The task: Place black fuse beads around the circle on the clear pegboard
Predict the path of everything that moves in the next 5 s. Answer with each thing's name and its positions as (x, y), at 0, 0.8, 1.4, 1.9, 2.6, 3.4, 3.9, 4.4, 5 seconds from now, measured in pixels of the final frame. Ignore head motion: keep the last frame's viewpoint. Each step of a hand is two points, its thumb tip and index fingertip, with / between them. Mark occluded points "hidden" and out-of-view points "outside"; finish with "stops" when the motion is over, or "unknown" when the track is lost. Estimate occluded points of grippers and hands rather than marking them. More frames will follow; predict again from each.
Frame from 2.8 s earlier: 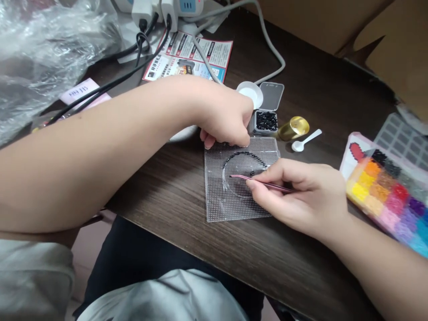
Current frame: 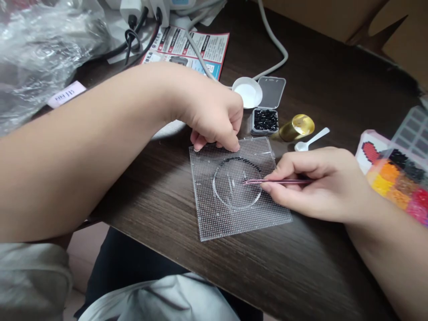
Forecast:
pink tweezers: (277, 182) (277, 179) (277, 180) (258, 179) (252, 181) (282, 178) (280, 178) (268, 181) (254, 185)
left hand: (228, 150)/(211, 147) (228, 149)/(215, 148) (227, 148)/(213, 148) (231, 147)/(218, 148) (232, 148)/(221, 148) (228, 148)/(212, 145) (229, 148)/(214, 148) (230, 149)/(216, 147) (234, 151)/(219, 145)
right hand: (253, 187)/(265, 194) (254, 184)/(269, 194) (257, 183)/(271, 194) (246, 177)/(253, 192) (239, 180)/(243, 191) (263, 180)/(274, 191) (258, 180)/(275, 193) unknown

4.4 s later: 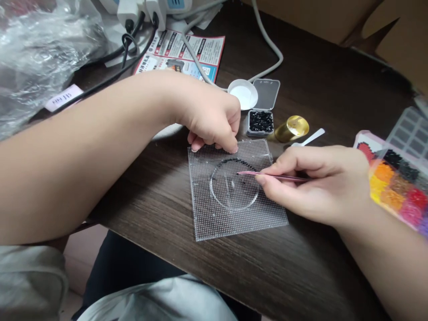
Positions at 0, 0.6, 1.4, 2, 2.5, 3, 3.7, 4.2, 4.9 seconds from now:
pink tweezers: (264, 182) (250, 185) (261, 183) (274, 181) (273, 179) (264, 181) (251, 185) stops

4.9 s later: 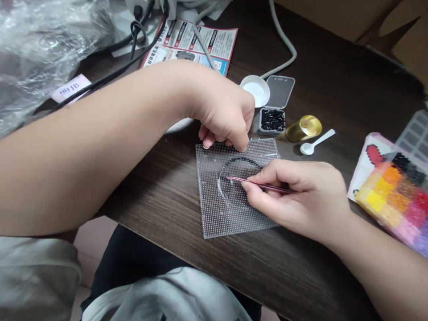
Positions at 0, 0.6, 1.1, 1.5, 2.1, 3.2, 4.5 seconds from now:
pink tweezers: (259, 185) (258, 185) (259, 185) (258, 185) (259, 185) (294, 163) (326, 120)
clear square pegboard: (241, 185) (241, 186) (241, 185) (241, 185) (241, 185) (243, 185) (250, 187)
left hand: (237, 151)/(222, 144) (236, 152)/(224, 146) (237, 151)/(222, 147) (237, 151)/(223, 146) (238, 151)/(224, 146) (235, 153)/(223, 141) (251, 122)/(236, 117)
right hand: (247, 180)/(247, 193) (247, 182)/(248, 195) (249, 180)/(249, 193) (247, 181)/(246, 194) (247, 183)/(248, 195) (260, 166)/(278, 166) (305, 124)/(316, 123)

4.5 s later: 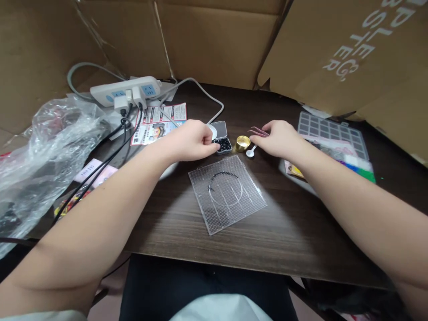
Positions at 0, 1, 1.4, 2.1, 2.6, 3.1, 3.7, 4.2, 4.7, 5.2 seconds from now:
pink tweezers: (261, 132) (267, 147) (259, 140) (238, 144) (238, 143) (242, 140) (249, 148) (248, 159) (245, 178) (249, 184)
small white plastic spoon: (253, 150) (258, 154) (244, 146) (230, 147) (230, 146) (231, 143) (236, 148) (235, 162) (234, 179) (233, 178)
spoonful of black fuse beads: hidden hidden hidden hidden hidden hidden (231, 148) (230, 165) (228, 184) (229, 186)
left hand: (215, 149)/(202, 151) (203, 136)/(211, 139) (213, 145)/(217, 145) (219, 146)/(219, 150) (221, 145)/(220, 148) (222, 141)/(223, 146) (213, 129)/(205, 137) (212, 143)/(198, 147) (209, 162)/(198, 159) (213, 159)/(199, 158)
right hand: (251, 138)/(257, 135) (253, 159)/(258, 158) (240, 154)/(252, 159) (235, 156)/(239, 161) (231, 157)/(238, 159) (233, 151)/(249, 158) (228, 160)/(253, 166) (233, 176)/(253, 177) (237, 191)/(259, 188) (240, 186)/(264, 185)

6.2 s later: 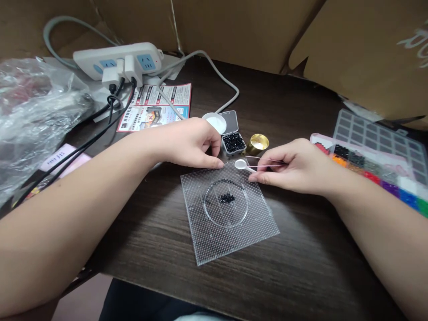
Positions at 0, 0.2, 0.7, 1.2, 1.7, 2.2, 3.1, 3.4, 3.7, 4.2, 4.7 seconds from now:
pink tweezers: (266, 163) (276, 156) (263, 165) (246, 178) (250, 192) (254, 181) (252, 187) (250, 187) stops
small white plastic spoon: (248, 168) (257, 161) (266, 160) stops
right hand: (240, 182)/(260, 183) (247, 174)/(272, 176) unknown

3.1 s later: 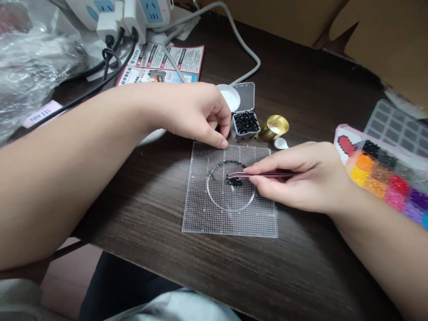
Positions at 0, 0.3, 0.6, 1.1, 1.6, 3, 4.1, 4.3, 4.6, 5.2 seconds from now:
pink tweezers: (261, 175) (258, 174) (258, 175) (259, 175) (257, 176) (252, 179) (249, 177) (250, 178) (249, 178) (254, 176)
right hand: (247, 177)/(238, 179) (246, 179)/(238, 179) (245, 179)/(237, 179) (244, 179)/(235, 178) (244, 178)/(233, 181) (243, 180)/(228, 179) (243, 178)/(223, 183) (242, 177)/(223, 182) (241, 179)/(222, 182) (244, 176)/(229, 176)

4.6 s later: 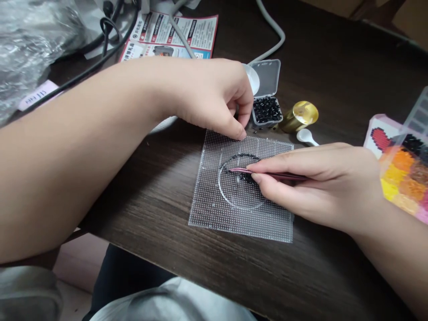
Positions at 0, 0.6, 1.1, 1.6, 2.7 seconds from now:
pink tweezers: (266, 174) (272, 172) (284, 170) (283, 170) (270, 173)
right hand: (256, 174)/(235, 177) (260, 171)/(244, 171) (265, 170)/(253, 176) (263, 173)/(252, 176) (262, 167)/(239, 174)

